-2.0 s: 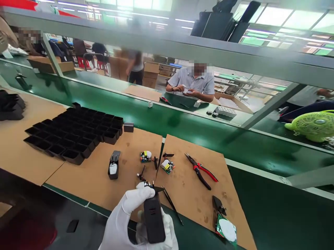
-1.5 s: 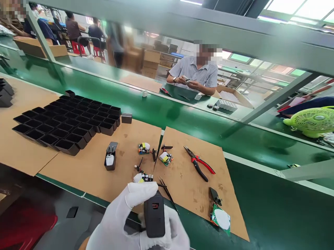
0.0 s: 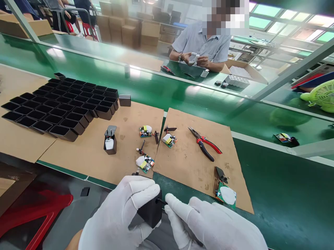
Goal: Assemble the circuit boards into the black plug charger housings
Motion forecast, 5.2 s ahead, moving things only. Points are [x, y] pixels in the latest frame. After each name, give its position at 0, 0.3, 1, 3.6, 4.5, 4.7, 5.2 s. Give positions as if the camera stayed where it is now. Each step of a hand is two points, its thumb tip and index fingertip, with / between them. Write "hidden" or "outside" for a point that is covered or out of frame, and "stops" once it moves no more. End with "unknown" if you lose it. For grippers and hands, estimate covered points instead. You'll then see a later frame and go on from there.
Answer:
black charger housing: [150, 210] [151, 208] [155, 201] [151, 213] [155, 209] [158, 208] [148, 203]
black tweezers: hidden [172, 207] [169, 201] [176, 216] [170, 208] [172, 209] [192, 175]
left hand: [148, 204]/[160, 190] [141, 201]/[158, 190] [144, 193]/[158, 184] [147, 204]/[162, 195] [147, 201]/[166, 191] [151, 201]/[168, 191] [153, 210]/[150, 185]

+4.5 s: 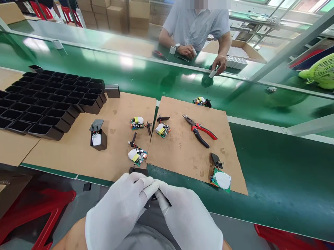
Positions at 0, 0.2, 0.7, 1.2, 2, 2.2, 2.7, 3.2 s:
black charger housing: [148, 201] [152, 199] [137, 197] [159, 201] [176, 161] [171, 159] stops
black tweezers: [165, 198] [167, 199] [187, 163] [190, 163] [190, 163] [190, 163] [190, 163] hidden
circuit board with black plug cap: hidden hidden hidden hidden [179, 158] [173, 156] stops
left hand: [140, 194]/[159, 182] [144, 193]/[161, 182] [144, 203]/[138, 179] [166, 210]/[157, 186] [146, 166]/[146, 164] [143, 164]/[142, 162] stops
right hand: [160, 189]/[154, 198] [161, 188]/[151, 192] [184, 157]/[182, 150] unknown

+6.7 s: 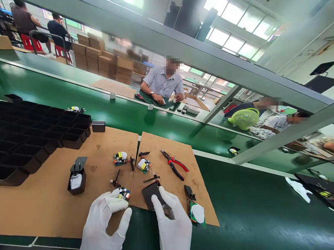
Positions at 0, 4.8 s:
black charger housing: [152, 197] outside
left hand: [123, 206]/[126, 206] outside/[104, 242]

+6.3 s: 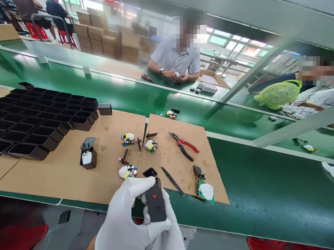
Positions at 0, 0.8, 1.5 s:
black charger housing: [156, 201] [155, 191] [156, 169]
left hand: [154, 209]/[151, 182] [157, 200]/[151, 172] [121, 184]/[120, 175]
right hand: [166, 193]/[150, 187] [166, 190]/[157, 184] [157, 173]/[163, 173]

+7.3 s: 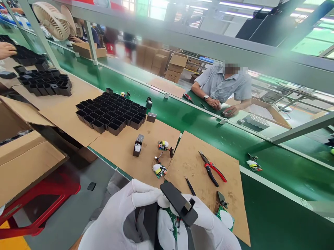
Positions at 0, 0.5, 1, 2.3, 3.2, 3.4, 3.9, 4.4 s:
black charger housing: [148, 224] [147, 221] [158, 193] [176, 199] [176, 187] [179, 181] [180, 181] [184, 188]
circuit board with black plug cap: [171, 226] [166, 224] [161, 192] [178, 197] [182, 182] [182, 179] [183, 178] hidden
left hand: [162, 195]/[171, 199] [155, 195]/[159, 199] [165, 206]/[160, 180] [171, 197]/[172, 191] [170, 191]/[172, 178] [157, 176]/[158, 169] [156, 175]/[156, 168] [155, 174]/[156, 169]
right hand: [176, 225]/[172, 196] [160, 240]/[167, 202] [161, 213]/[162, 189] [175, 203]/[185, 193] [181, 193]/[181, 182] [181, 190]/[185, 180] [181, 186]/[183, 178] [190, 191]/[187, 184]

